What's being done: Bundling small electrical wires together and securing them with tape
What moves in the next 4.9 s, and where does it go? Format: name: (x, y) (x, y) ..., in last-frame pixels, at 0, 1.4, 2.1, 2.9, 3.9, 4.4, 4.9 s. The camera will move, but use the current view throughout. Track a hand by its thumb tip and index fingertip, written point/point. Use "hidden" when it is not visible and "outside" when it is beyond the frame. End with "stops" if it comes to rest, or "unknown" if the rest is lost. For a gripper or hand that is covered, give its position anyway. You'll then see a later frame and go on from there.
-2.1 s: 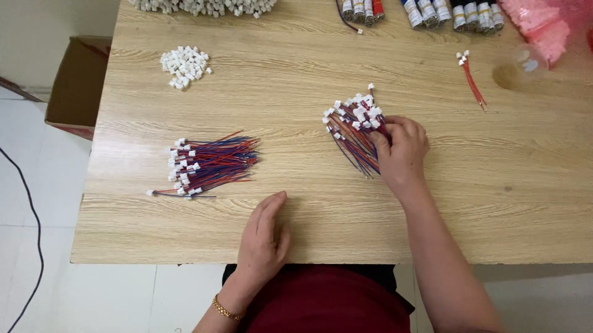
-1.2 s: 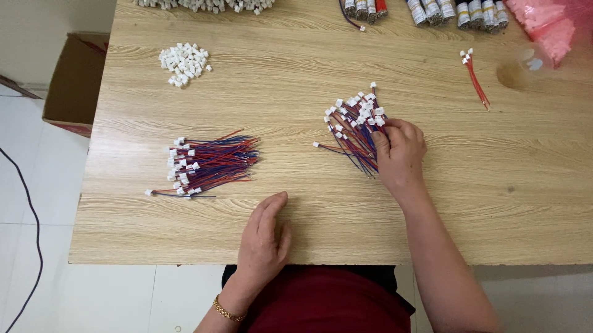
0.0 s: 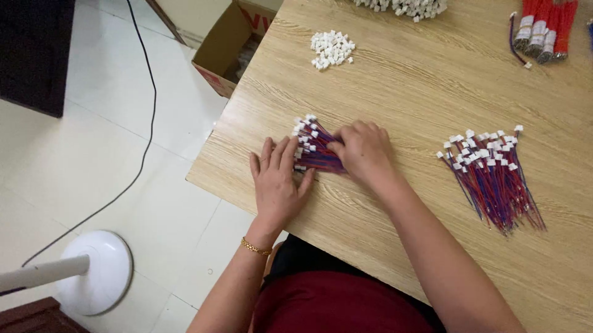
bunch of red and blue wires with white connectors: (319, 150) (331, 153) (335, 152) (335, 152) (347, 151) (344, 144) (349, 152)
left hand: (313, 173)/(296, 138) (314, 177)/(304, 148) (308, 176)/(303, 148) (278, 168)/(281, 142) (286, 167)/(289, 146) stops
right hand: (332, 149)/(337, 141) (340, 161)/(356, 145) (346, 161)/(361, 145) (340, 168)/(349, 140) (358, 153)/(359, 152) (343, 161)/(346, 162) (381, 137)/(379, 137)

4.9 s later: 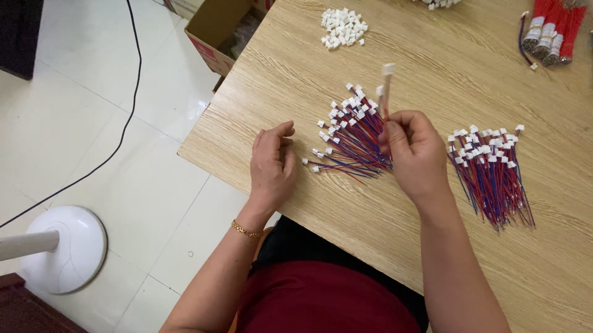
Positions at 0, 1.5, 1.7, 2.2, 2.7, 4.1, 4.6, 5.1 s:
bunch of red and blue wires with white connectors: (489, 174) (489, 174) (489, 174) (489, 174) (447, 151) (431, 144) stops
bunch of red and blue wires with white connectors: (356, 137) (339, 131) (344, 148) (447, 181) (417, 186) (405, 165) stops
left hand: (289, 148)/(291, 125) (334, 180)/(317, 132) (335, 174)/(316, 127) (361, 191)/(348, 143) (428, 213)/(442, 175) unknown
right hand: (390, 124)/(388, 124) (334, 156)/(356, 119) (355, 163)/(355, 142) (436, 196)/(478, 167) (439, 145)/(475, 131) outside outside outside

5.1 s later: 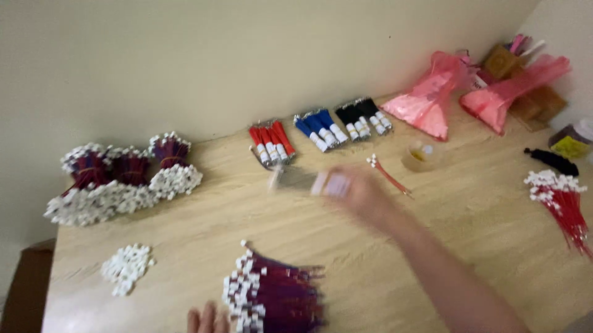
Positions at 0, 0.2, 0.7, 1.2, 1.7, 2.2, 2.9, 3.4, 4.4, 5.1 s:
black wire bundle with white paper wrap: (310, 181) outside outside outside outside outside outside outside outside outside
left hand: (237, 329)/(222, 314) outside/(271, 307) outside outside outside outside outside outside outside outside
right hand: (324, 198)/(326, 178) outside outside outside outside outside outside outside outside outside

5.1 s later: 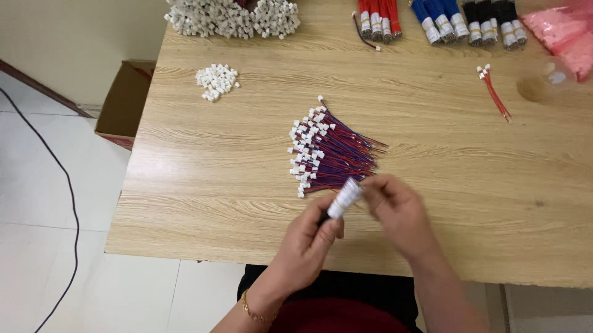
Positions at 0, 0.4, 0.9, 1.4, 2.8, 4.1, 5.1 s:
black wire bundle with white paper wrap: (340, 203) (328, 187) (327, 198) (329, 186) (355, 220) (351, 201) (336, 201)
yellow rubber band: (363, 189) (374, 180) (515, 118) hidden hidden hidden hidden
left hand: (337, 223)/(342, 198) (328, 204)/(330, 184) (323, 215)/(331, 195) (331, 199)/(329, 173) (344, 246)/(334, 184) (347, 228)/(325, 164) (342, 224)/(320, 165)
right hand: (365, 192)/(361, 186) (381, 180)/(374, 182) (521, 94)/(516, 99) (561, 64)/(568, 64) (370, 216)/(368, 178) (358, 239)/(386, 176) (353, 188)/(352, 166)

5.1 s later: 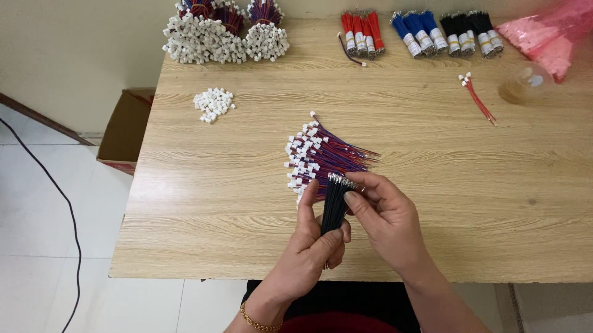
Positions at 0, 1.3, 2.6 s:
right hand: (349, 197)/(347, 177) (358, 193)/(358, 179) (353, 225)/(336, 196)

